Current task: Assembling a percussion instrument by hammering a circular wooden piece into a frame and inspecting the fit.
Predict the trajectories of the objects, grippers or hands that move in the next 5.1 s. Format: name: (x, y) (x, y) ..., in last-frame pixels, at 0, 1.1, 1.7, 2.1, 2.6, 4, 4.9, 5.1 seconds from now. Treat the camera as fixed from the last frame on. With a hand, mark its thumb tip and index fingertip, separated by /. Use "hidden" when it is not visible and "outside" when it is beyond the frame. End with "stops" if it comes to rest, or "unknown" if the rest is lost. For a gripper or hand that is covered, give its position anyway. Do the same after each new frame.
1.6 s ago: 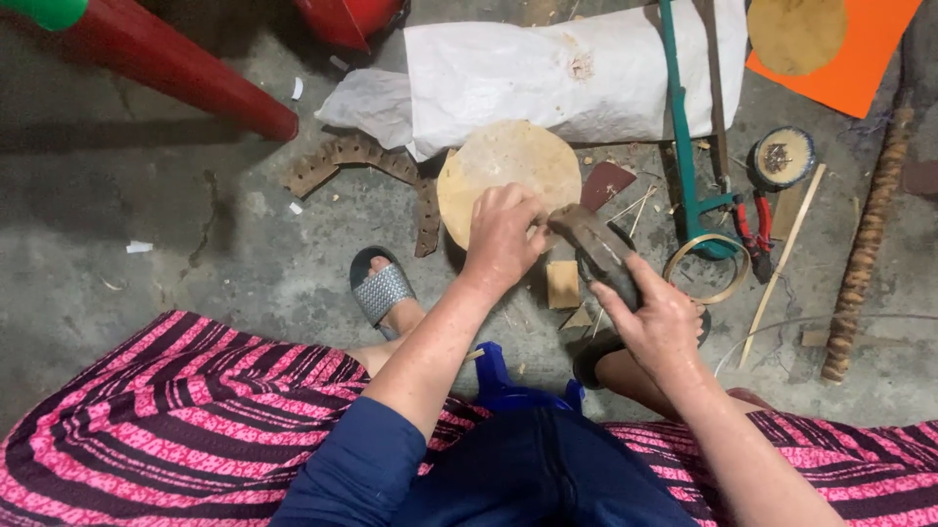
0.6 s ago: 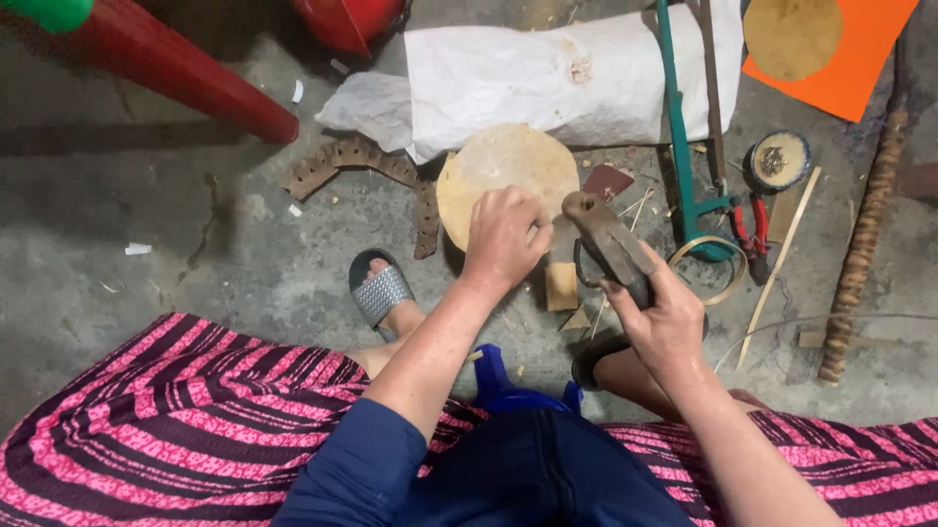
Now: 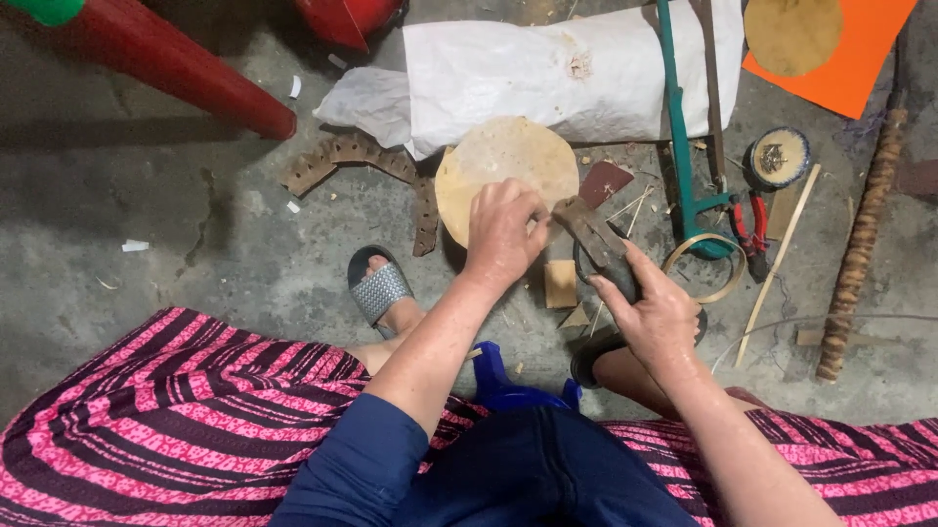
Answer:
wooden slat drum with round cover: (507, 179) (508, 178) (508, 181) (507, 177) (510, 178) (502, 187) (657, 95) (814, 3)
metal hammer: (598, 244) (595, 241) (604, 239) (602, 242) (589, 249) (673, 206) (741, 232) (741, 232)
left hand: (549, 224)/(538, 224) (544, 225)/(536, 225) (548, 223)/(535, 227) (551, 221)/(537, 223) (541, 224)/(531, 227) (446, 185)/(424, 173) (624, 118)/(536, 85) outside
right hand: (595, 278)/(620, 242) (595, 276)/(620, 237) (601, 278)/(628, 244) (597, 276)/(624, 244) (587, 281)/(610, 246) (657, 216)/(685, 206) (768, 84)/(681, 90) outside

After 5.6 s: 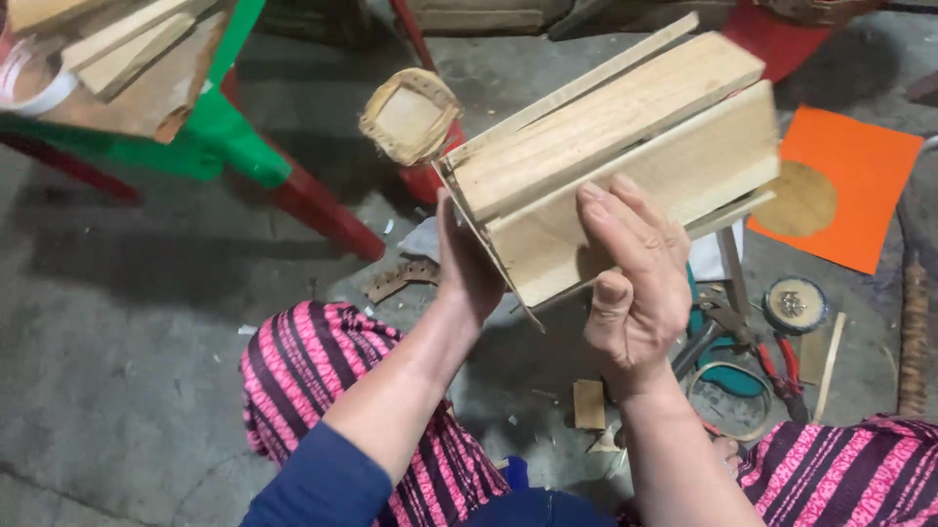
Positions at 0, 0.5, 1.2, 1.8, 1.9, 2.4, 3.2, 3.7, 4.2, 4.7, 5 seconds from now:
wooden slat drum with round cover: (604, 164) (620, 185) (604, 191) (605, 199) (604, 196) (575, 189) (628, 237) (587, 283) (587, 302) (664, 213) (633, 339)
left hand: (441, 172)/(499, 166) (510, 168)/(557, 169) (468, 173)/(504, 164) (453, 175)/(485, 163) (455, 174)/(481, 159) (446, 181)/(460, 172) (533, 208)/(541, 224) (533, 217)/(508, 220) (525, 222)/(508, 174) (464, 186)/(452, 162) (627, 343)/(651, 213)
right hand: (599, 290)/(583, 208) (900, 202)/(836, 152) (736, 249)/(745, 199) (680, 245)/(695, 213) (670, 248)/(687, 209) (551, 305)/(557, 261) (663, 247)/(668, 214) (589, 284)/(578, 257) (621, 274)/(600, 251) (784, 231)/(800, 201) (614, 300)/(603, 280)

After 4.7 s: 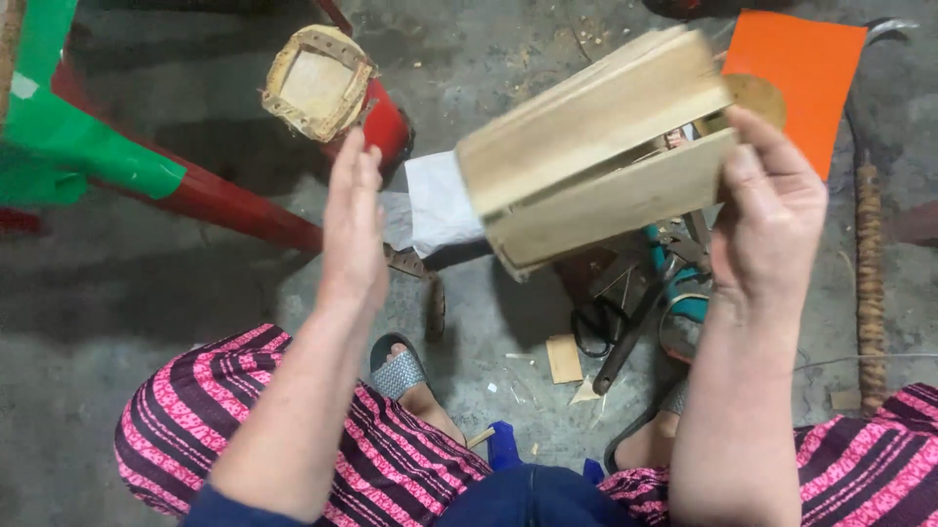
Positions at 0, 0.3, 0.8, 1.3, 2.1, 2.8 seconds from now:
wooden slat drum with round cover: (598, 154) (578, 302) (495, 261) (379, 210) (353, 195) (493, 170)
dark red sandpaper piece: (586, 269) (586, 269) (586, 269) (586, 269) (597, 253) (663, 151)
left hand: (364, 162)/(354, 133) (571, 309)/(577, 159) (490, 288)/(477, 279) (345, 170)/(352, 144) (300, 178)/(294, 161) (467, 162)/(434, 149)
right hand: (724, 154)/(738, 118) (551, 264)/(538, 243) (507, 259)/(497, 249) (682, 198)/(674, 188) (575, 275)/(556, 253) (681, 129)/(682, 121)

